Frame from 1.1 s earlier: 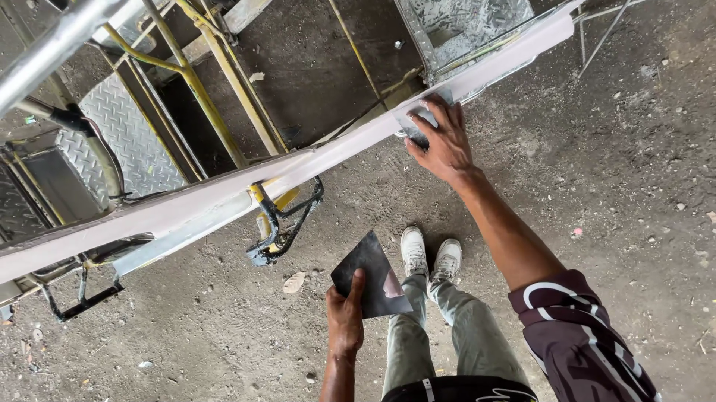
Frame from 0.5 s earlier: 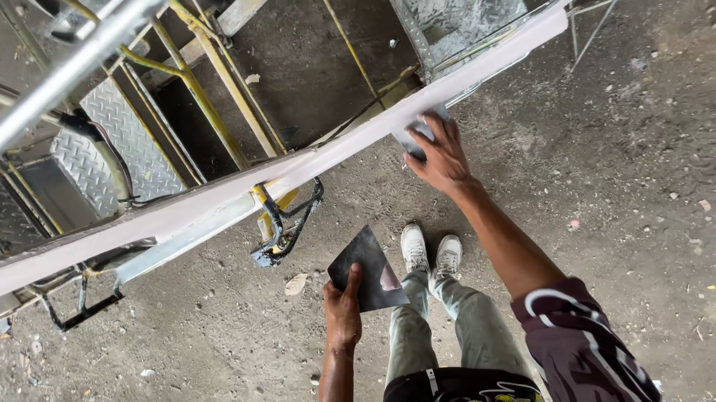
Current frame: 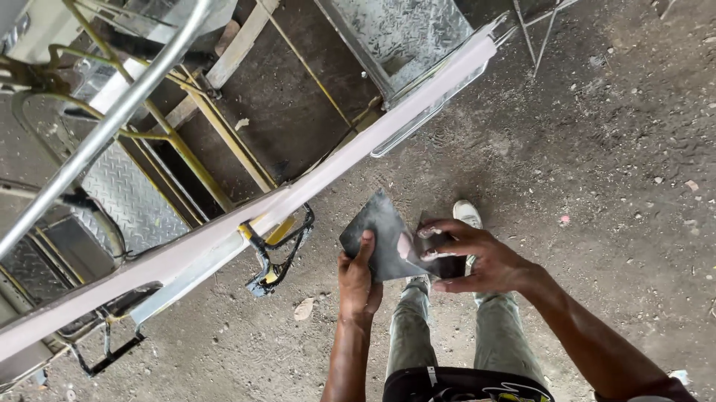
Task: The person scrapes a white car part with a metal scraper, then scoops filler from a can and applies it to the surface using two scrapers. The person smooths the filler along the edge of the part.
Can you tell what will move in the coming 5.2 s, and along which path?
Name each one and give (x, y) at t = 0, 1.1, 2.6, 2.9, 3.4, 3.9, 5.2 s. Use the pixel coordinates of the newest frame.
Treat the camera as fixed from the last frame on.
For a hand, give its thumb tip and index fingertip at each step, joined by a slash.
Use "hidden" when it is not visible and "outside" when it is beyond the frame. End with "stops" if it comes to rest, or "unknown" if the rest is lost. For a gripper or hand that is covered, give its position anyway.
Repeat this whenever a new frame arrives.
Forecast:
dark metal scraper with pink filler blob: (383, 239) (388, 263) (376, 245) (407, 223) (383, 214) (386, 263) (395, 251)
light gray metal scraper: (441, 246) (420, 106) (434, 213) (484, 198) (460, 173) (460, 89) (507, 91)
left hand: (368, 238)/(374, 242) (378, 256)/(388, 262) (367, 243)/(380, 250) (393, 216)/(399, 218) (372, 210)/(381, 227) (376, 257)/(384, 270) (385, 247)/(394, 260)
right hand: (439, 293)/(425, 257) (403, 131)/(413, 104) (429, 242)/(420, 217) (485, 247)/(470, 227) (466, 201)/(455, 184) (437, 114)/(443, 94) (480, 117)/(486, 98)

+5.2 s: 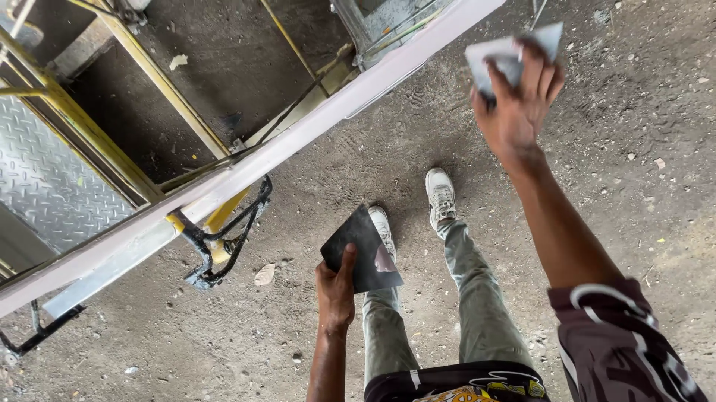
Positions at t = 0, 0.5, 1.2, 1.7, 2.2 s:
dark metal scraper with pink filler blob: (361, 252) (448, 200) (407, 181) (400, 200) (410, 182)
light gray metal scraper: (511, 61) (524, 176) (528, 41) (520, 15) outside
left hand: (350, 248)/(360, 262) (431, 190)/(437, 191) (394, 182)/(405, 194) (390, 191)/(397, 193) (400, 172)/(408, 184)
right hand: (474, 91)/(485, 68) (524, 229)/(505, 201) (500, 96)/(502, 68) (485, 46)/(490, 26) (502, 29)/outside

